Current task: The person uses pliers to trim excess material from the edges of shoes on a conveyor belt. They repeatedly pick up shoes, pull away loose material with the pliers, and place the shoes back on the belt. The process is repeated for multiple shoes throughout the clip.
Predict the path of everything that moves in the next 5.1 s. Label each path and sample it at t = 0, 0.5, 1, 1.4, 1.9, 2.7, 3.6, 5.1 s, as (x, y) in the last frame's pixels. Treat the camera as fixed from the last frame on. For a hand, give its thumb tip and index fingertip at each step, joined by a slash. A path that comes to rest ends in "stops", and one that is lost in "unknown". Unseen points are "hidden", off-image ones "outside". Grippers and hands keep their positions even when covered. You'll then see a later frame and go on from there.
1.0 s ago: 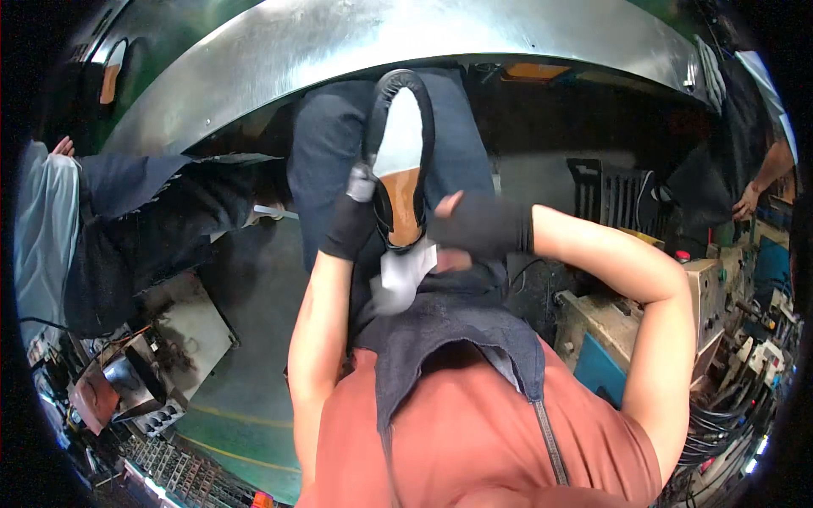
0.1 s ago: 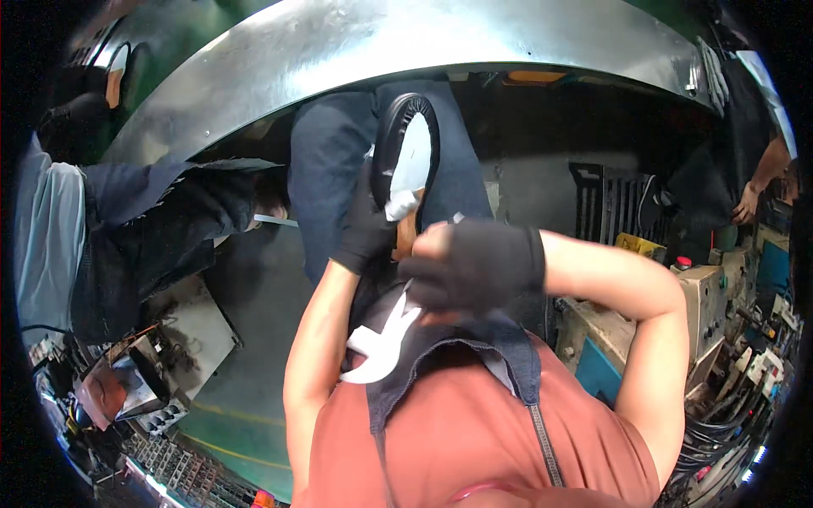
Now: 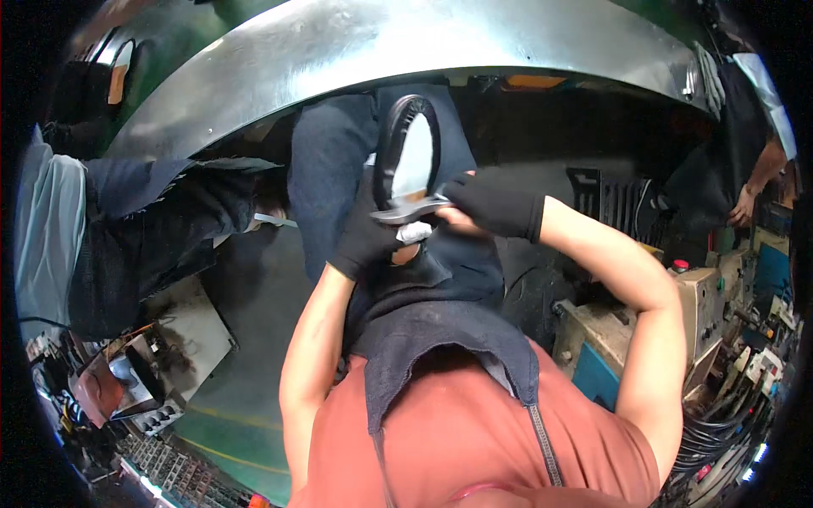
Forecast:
black shoe with white and tan insole: (408, 171) (406, 178) (400, 174) outside outside outside outside hidden
metal lasting pliers: (422, 210) (466, 210) (466, 211) (454, 206) (444, 167) (467, 179) (442, 163) (400, 181)
black shoe with white and tan insole: hidden hidden (121, 62) (121, 62) (121, 62) (121, 62) (128, 54) (361, 176)
left hand: (417, 225)/(394, 167) (400, 162)/(397, 160) (410, 211)/(386, 168) outside (350, 214)/(364, 226) outside (137, 66)/(135, 75) (346, 109)/(392, 126)
right hand: (443, 220)/(455, 207) (484, 230)/(496, 234) (472, 221)/(463, 247) (461, 210)/(448, 241) (450, 162)/(444, 193) (475, 169)/(465, 206) (445, 147)/(438, 176) (398, 204)/(395, 228)

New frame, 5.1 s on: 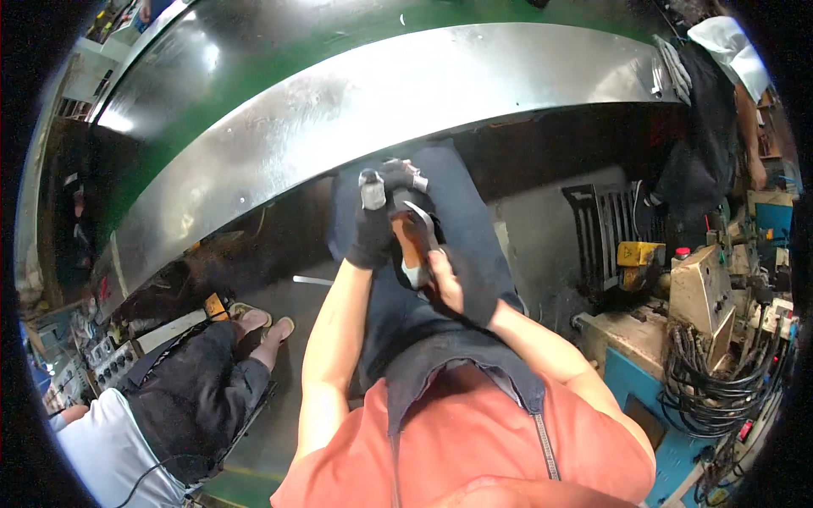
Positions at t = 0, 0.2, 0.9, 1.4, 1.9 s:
metal lasting pliers: (428, 235) (432, 286) (450, 310) (462, 237) (466, 252)
black shoe with white and tan insole: (410, 239) (399, 252) (399, 259) (425, 244) (443, 230)
left hand: (380, 179)/(417, 189) (390, 235)/(413, 218) (347, 242)/(396, 222) (415, 249)/(395, 228) (457, 269)/(411, 241)
right hand: (431, 255)/(429, 276) (430, 301)/(425, 298) (456, 316)/(459, 308) (472, 235)/(466, 254) (484, 261)/(500, 250)

